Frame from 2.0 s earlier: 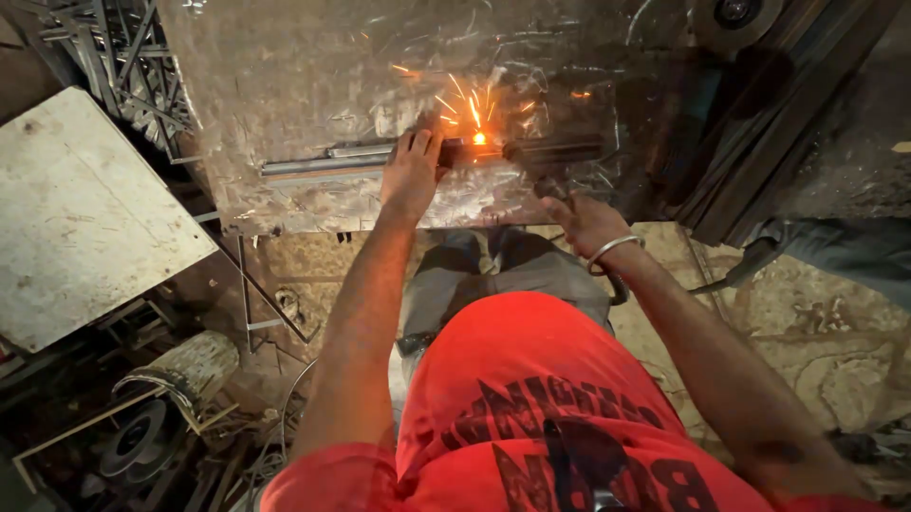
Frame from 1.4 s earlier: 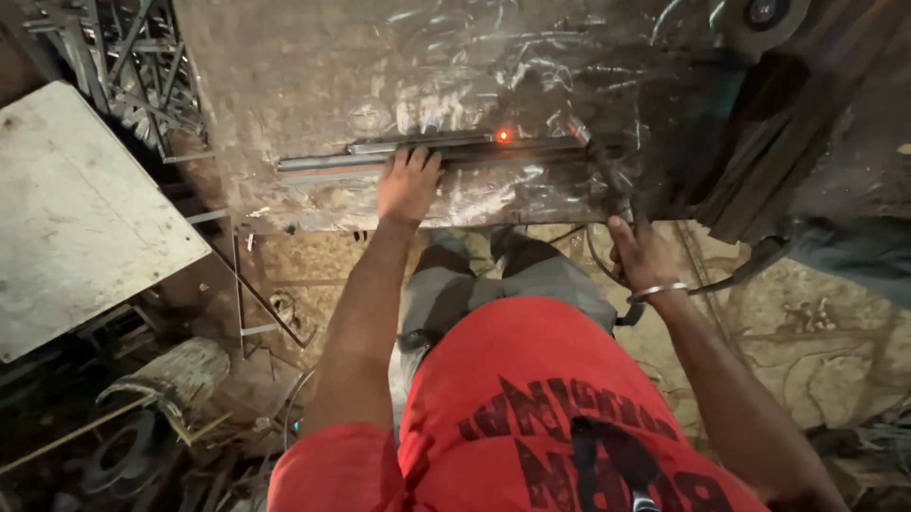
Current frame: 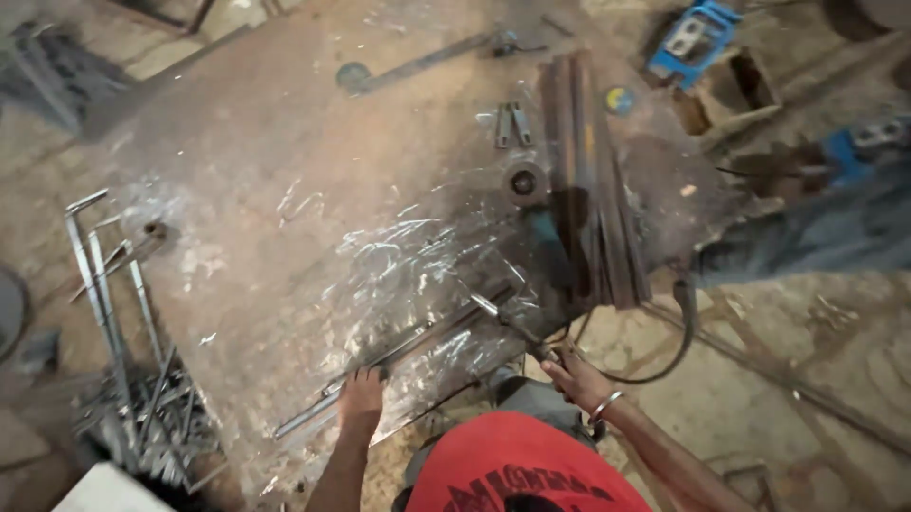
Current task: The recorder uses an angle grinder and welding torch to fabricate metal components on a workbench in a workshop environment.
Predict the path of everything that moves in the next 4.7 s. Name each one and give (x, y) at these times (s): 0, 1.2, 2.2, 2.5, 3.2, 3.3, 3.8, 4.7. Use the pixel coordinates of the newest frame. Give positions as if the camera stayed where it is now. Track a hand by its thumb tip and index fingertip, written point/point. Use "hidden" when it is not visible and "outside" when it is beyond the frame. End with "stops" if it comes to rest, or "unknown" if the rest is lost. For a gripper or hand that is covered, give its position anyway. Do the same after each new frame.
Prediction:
welding torch: (532, 338) (556, 410) (539, 341) (538, 343) (536, 349) (545, 321) (547, 359) (485, 399)
left hand: (383, 383)/(377, 371) (411, 91)/(397, 68) (374, 206)/(366, 204) (334, 314)/(330, 301) outside outside (504, 453)/(506, 449) (491, 371)/(495, 377)
right hand: (544, 365)/(554, 368) (588, 434)/(589, 414) (562, 371)/(566, 368) unknown

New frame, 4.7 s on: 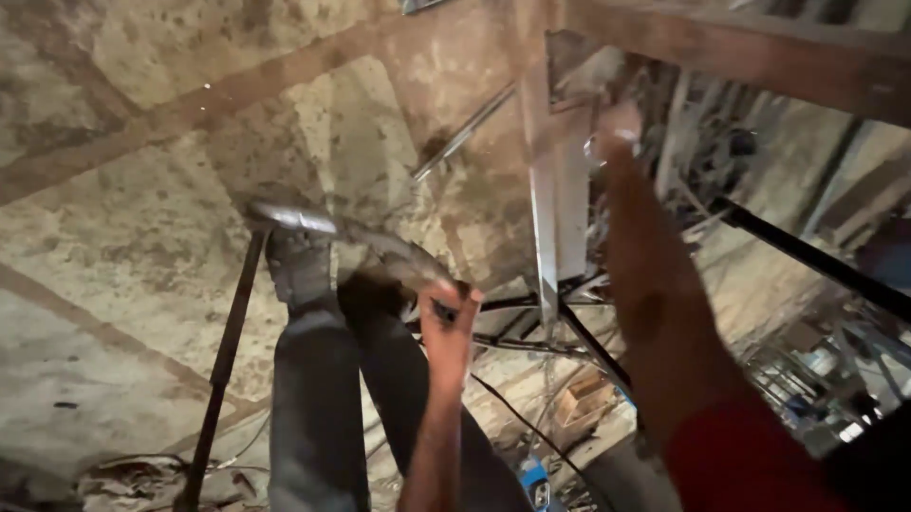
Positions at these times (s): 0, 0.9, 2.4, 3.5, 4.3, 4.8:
welding torch: (391, 253) (436, 250) outside outside outside outside
short rusty metal strip: hidden (610, 113) outside outside outside outside
left hand: (474, 295)/(453, 296) (500, 303)/(479, 317) outside outside outside outside
right hand: (600, 91)/(611, 92) (616, 144)/(618, 147) outside outside outside outside

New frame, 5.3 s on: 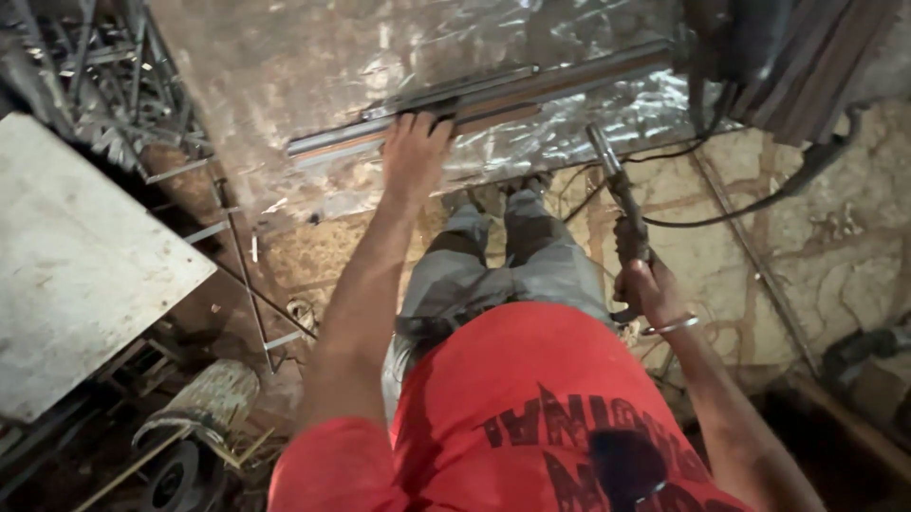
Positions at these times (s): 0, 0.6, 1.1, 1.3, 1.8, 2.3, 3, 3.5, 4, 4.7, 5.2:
welding torch: (626, 210) (596, 184) (590, 181) (589, 180) (587, 178) (587, 179) (592, 178) (562, 166) (438, 188) (428, 184) (431, 181)
short rusty metal strip: (458, 127) (469, 127) (466, 126) (464, 127) (467, 123) (468, 125) (468, 126) (448, 131) (442, 138) (447, 125) (454, 121)
left hand: (453, 142)/(451, 125) (455, 141)/(461, 125) (459, 142)/(459, 128) (454, 143)/(460, 128) (461, 137)/(459, 130) (461, 137)/(456, 132) (464, 137)/(457, 135) (468, 146)/(462, 119) (437, 160)/(439, 161) (438, 154)/(451, 122) (464, 162)/(451, 123)
right hand: (637, 259)/(623, 261) (605, 218)/(605, 238) (598, 212)/(598, 230) (596, 210)/(599, 233) (591, 209)/(597, 235) (590, 210)/(592, 235) (597, 204)/(596, 230) (592, 212)/(590, 215) (451, 211)/(491, 205) (445, 212)/(488, 189) (449, 211)/(486, 181)

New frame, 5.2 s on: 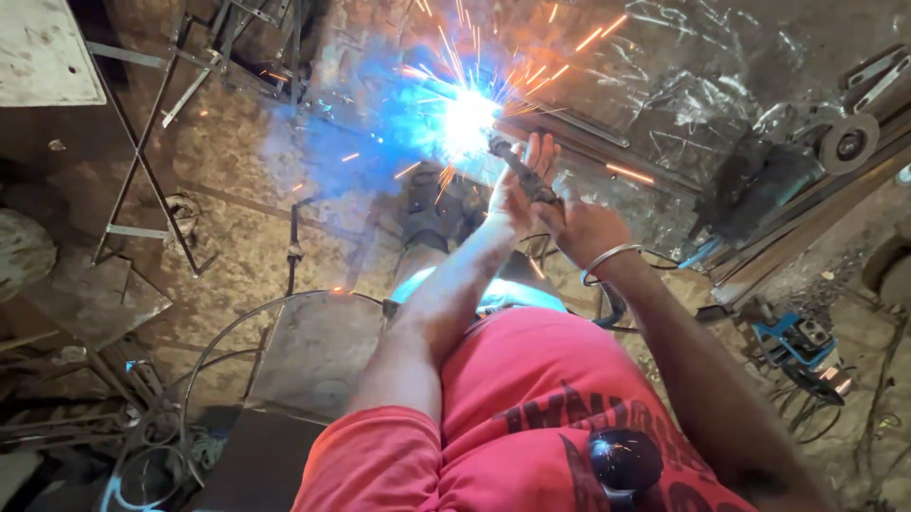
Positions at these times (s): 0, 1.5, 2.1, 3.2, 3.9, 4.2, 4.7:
welding torch: (528, 176) (681, 288) (640, 265) (635, 265) (649, 274) (700, 297) (859, 226)
long steel angle bar: (558, 131) (566, 141) (575, 138) (589, 141) (594, 146) (574, 135) (578, 139)
left hand: (525, 176)/(541, 140) (438, 109)/(448, 76) (451, 101)/(456, 68) (459, 106)/(456, 62) (461, 105)/(456, 68) (446, 106)/(442, 60) (455, 114)/(453, 73)
right hand: (537, 210)/(568, 205) (671, 319)/(649, 321) (636, 303)/(624, 302) (632, 306)/(618, 313) (643, 310)/(627, 315) (694, 330)/(671, 333) (844, 223)/(836, 234)

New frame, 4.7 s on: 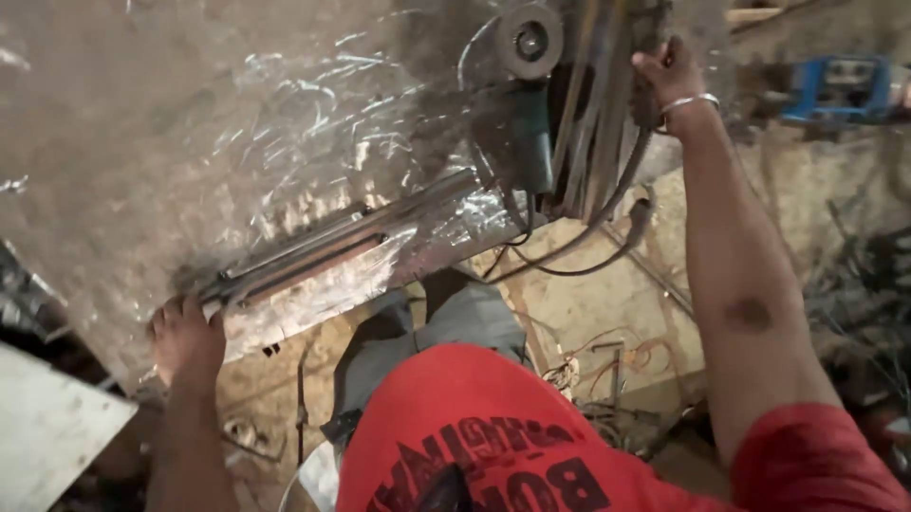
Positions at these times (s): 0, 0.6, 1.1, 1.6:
welding torch: (652, 50) (622, 64) stops
teal angle grinder: (531, 107) (527, 90) (510, 95) (506, 102)
left hand: (225, 318)/(195, 297) (381, 271)/(368, 248) (361, 291)/(339, 268) (327, 270)/(319, 255)
right hand: (632, 63)/(647, 69) (519, 124)/(547, 99) (487, 125)/(535, 94) (506, 174)/(548, 139)

